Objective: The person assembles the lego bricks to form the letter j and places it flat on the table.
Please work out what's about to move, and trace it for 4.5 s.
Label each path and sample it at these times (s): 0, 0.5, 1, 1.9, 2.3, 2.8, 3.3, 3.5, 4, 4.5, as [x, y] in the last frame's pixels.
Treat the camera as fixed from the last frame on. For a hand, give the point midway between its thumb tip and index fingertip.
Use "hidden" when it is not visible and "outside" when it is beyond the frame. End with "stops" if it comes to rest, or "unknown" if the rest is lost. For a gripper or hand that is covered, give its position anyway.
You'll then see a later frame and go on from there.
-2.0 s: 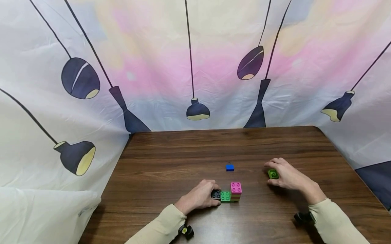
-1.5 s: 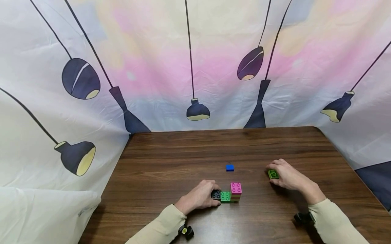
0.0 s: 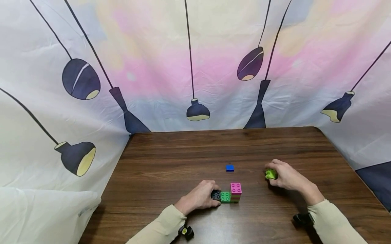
lime green square brick: [271, 174] [266, 174] [262, 172] [254, 170] [251, 170] [248, 172] [242, 175] [241, 177] [240, 180] [238, 183]
right hand: [263, 175] [260, 175] [256, 174] [248, 172] [245, 173] [242, 174] [236, 178] [235, 180] [233, 182] [232, 185]

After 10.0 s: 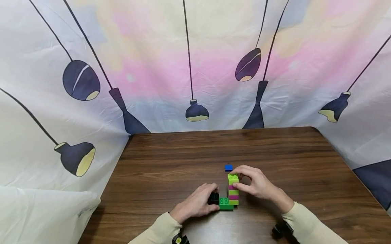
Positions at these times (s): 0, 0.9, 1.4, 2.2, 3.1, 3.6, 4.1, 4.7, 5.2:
right hand: [229, 181] [228, 176] [227, 176] [226, 177] [226, 178] [226, 179] [225, 179] [225, 177] [226, 168]

